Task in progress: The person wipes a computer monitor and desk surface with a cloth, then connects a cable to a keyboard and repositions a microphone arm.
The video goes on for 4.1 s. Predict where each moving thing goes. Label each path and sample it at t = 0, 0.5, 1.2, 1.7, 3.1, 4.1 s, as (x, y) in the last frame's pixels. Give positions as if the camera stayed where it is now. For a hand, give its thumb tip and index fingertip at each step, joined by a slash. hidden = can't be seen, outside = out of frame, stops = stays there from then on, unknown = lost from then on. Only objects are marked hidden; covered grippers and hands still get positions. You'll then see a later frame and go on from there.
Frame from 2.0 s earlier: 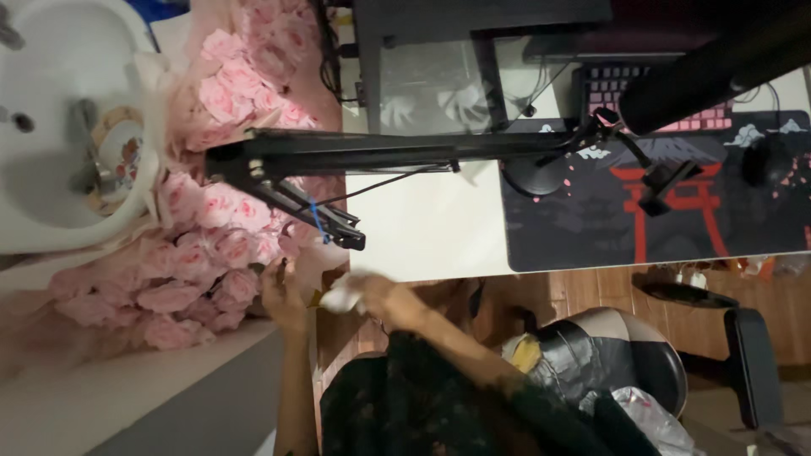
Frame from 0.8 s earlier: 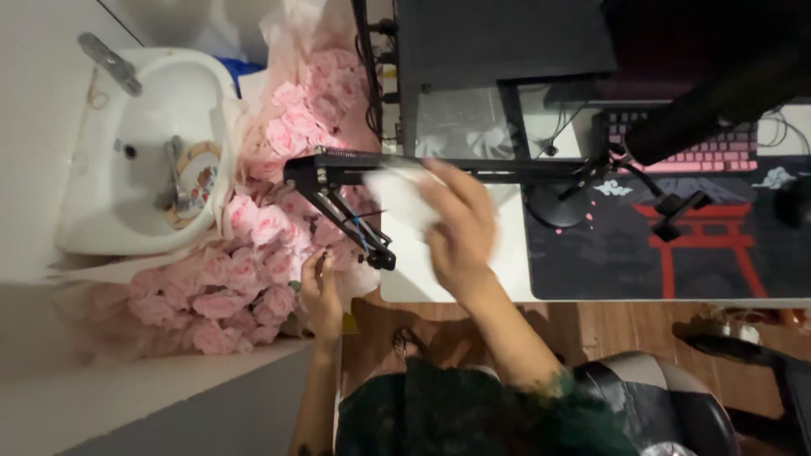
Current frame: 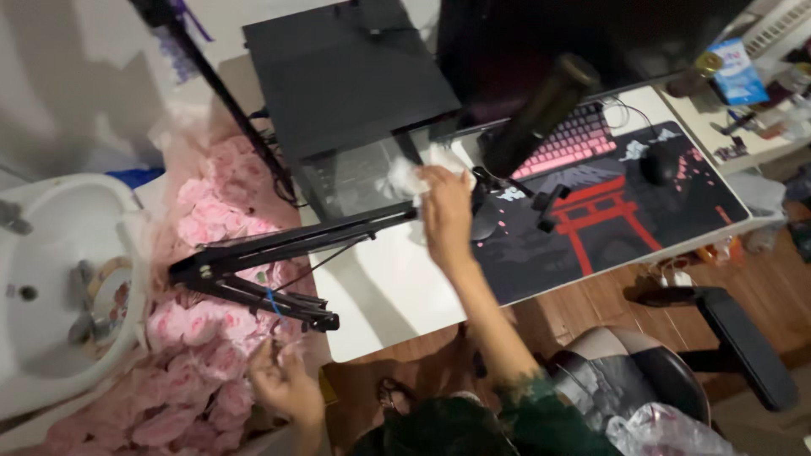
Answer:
crumpled white wipe: (418, 175) (450, 200) (697, 94) (518, 103) (598, 68) (582, 128)
small USB dongle: (275, 351) (375, 328) (438, 235) (431, 267) hidden (452, 227)
left hand: (287, 346)/(269, 339) (380, 330)/(370, 315) (443, 244)/(439, 226) (437, 270)/(420, 255) (432, 280)/(417, 262) (458, 231)/(441, 213)
right hand: (437, 196)/(430, 170) (458, 229)/(453, 200) (690, 121)/(675, 112) (499, 148)/(485, 146) (574, 116)/(517, 113) (573, 146)/(567, 147)

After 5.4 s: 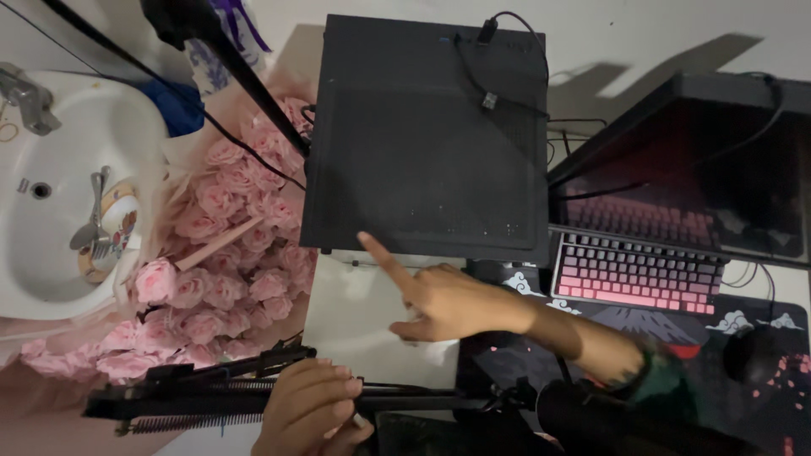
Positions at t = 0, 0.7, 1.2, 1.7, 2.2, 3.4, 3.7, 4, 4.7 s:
crumpled white wipe: hidden (467, 308) (413, 312) (467, 322) stops
small USB dongle: hidden (350, 381) (348, 395) (340, 410) (327, 408) (347, 398) (369, 364) (355, 343) hidden
left hand: (367, 419)/(342, 404) (362, 383)/(335, 365) (363, 394)/(333, 380) (352, 411)/(321, 399) (343, 405)/(308, 395) (361, 394)/(330, 382) (377, 368)/(358, 346) (367, 348)/(348, 330) (392, 365)/(385, 343)
right hand: (397, 329)/(371, 236) (436, 267)/(416, 274) (433, 330)/(412, 323) (432, 270)/(450, 181) (321, 307)/(286, 223) (501, 243)/(509, 242) (663, 266)/(641, 199) (675, 219)/(666, 80) (348, 219)/(378, 152)

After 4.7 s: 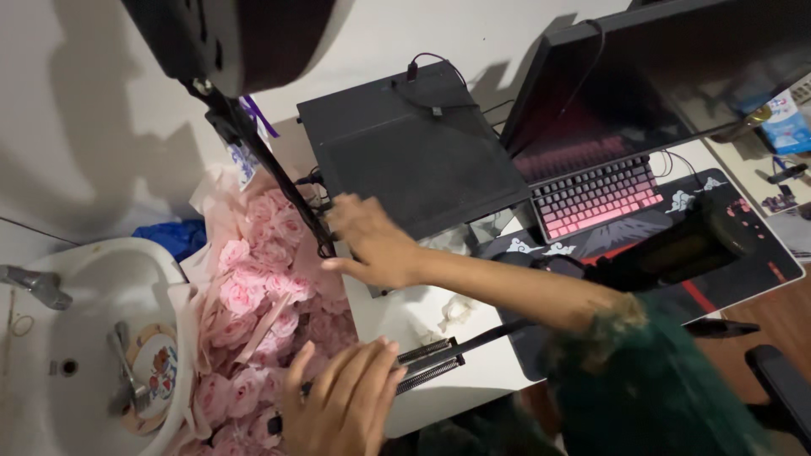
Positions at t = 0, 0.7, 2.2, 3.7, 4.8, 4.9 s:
left hand: (397, 365)/(383, 345) (372, 387)/(363, 374) (373, 375)/(361, 359) (373, 360)/(366, 344) (409, 318)/(400, 289) (411, 319)/(401, 291)
right hand: (331, 265)/(340, 203) (345, 134)/(385, 93) (399, 139)/(419, 101) (435, 116)/(479, 86) (511, 249)/(490, 255) (525, 245)/(517, 253)

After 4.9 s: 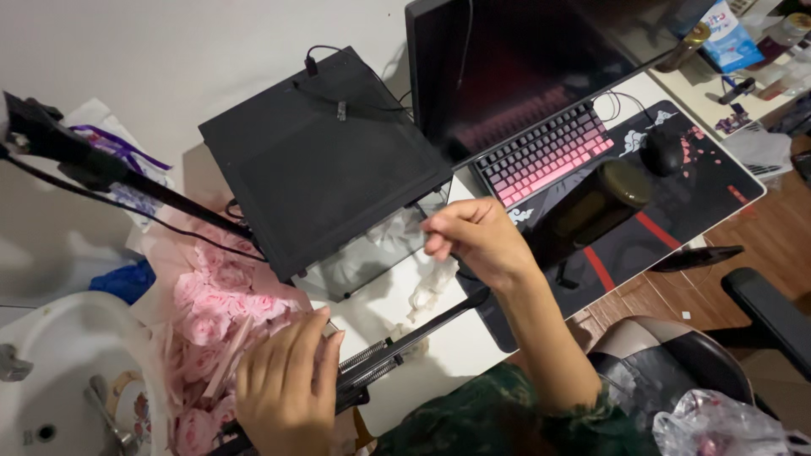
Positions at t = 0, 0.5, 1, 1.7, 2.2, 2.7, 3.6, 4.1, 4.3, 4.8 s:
small USB dongle: (329, 328) (338, 321) (342, 317) (345, 316) (342, 313) (288, 343) (303, 355) (320, 322) (338, 312) (372, 224)
left hand: (338, 333)/(317, 310) (348, 325)/(327, 304) (350, 319)/(329, 298) (350, 319)/(329, 295) (349, 320)/(325, 295) (294, 342)/(262, 327) (313, 359)/(282, 341) (331, 327)/(295, 306) (344, 324)/(306, 293) (354, 324)/(292, 287)
right hand: (434, 220)/(430, 230) (320, 227)/(323, 174) (353, 174)/(378, 130) (467, 207)/(417, 201) (465, 249)/(430, 251) (343, 285)/(347, 198) (289, 318)/(244, 288) (373, 298)/(357, 277) (361, 304)/(339, 270) (367, 241)/(366, 218)

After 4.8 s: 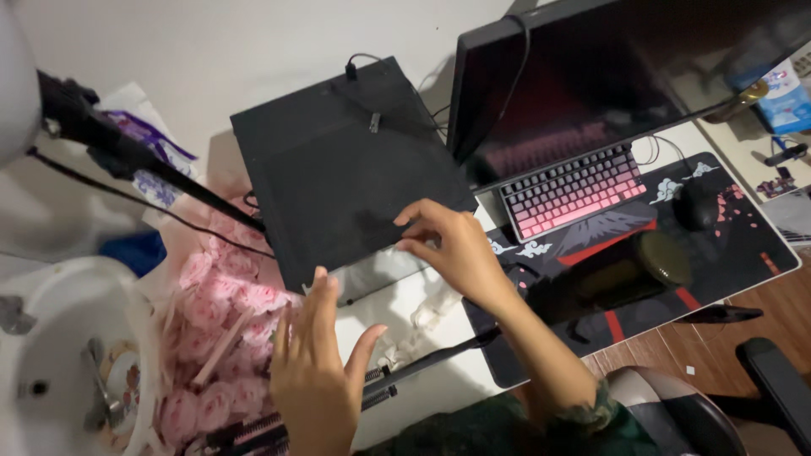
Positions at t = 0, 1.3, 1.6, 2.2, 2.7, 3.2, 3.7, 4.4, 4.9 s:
crumpled white wipe: (424, 320) (424, 320) (424, 320) (424, 320) (424, 320) (424, 320) (424, 320) (424, 320) (495, 345)
small USB dongle: (402, 229) (376, 213) stops
left hand: (380, 328)/(326, 284) (509, 378)/(501, 335) (571, 415)/(576, 352) (455, 337)/(439, 305) (464, 342)/(430, 296) (427, 350)/(424, 345) (406, 310)/(387, 301) (406, 335)/(381, 316) (427, 358)/(401, 345)
right hand: (400, 246)/(401, 223) (524, 249)/(432, 243) (582, 268)/(482, 249) (559, 385)/(470, 359) (566, 379)/(481, 367) (439, 302)/(458, 270) (452, 260)/(486, 231) (463, 277)/(475, 257) (435, 330)/(430, 311)

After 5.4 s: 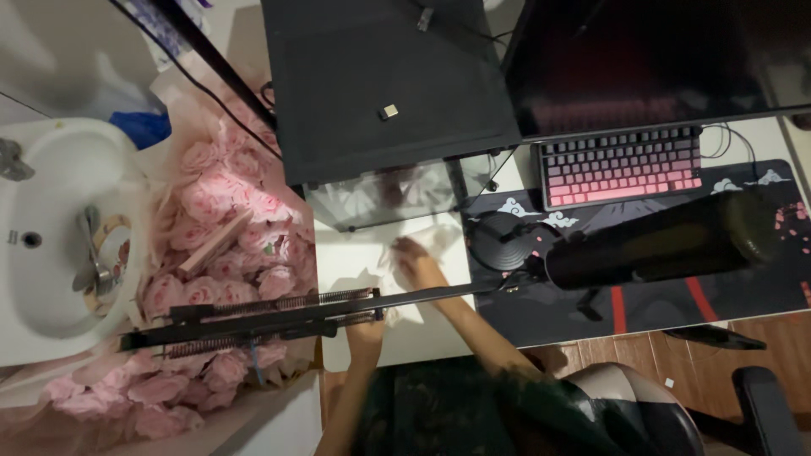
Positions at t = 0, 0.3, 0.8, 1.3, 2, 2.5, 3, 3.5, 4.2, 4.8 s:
crumpled white wipe: (395, 270) (402, 278) (405, 247) (342, 324) (447, 306) (555, 286) (549, 296) (545, 285) (618, 262) (704, 261)
left hand: (382, 305)/(373, 292) (372, 311)/(365, 299) (405, 323)/(378, 290) (364, 336)/(353, 315) (380, 323)/(376, 301) (432, 310)/(434, 294) (423, 300)/(411, 289) (390, 345)/(381, 338) (448, 307)/(445, 293) (469, 291)/(461, 283)
right hand: (401, 262)/(395, 248) (410, 281)/(405, 273) (440, 271)/(434, 242) (372, 337)/(363, 317) (432, 358)/(424, 325) (472, 339)/(467, 323) (470, 351)/(450, 330) (453, 329)/(442, 325) (517, 299)/(504, 291) (590, 304)/(591, 301)

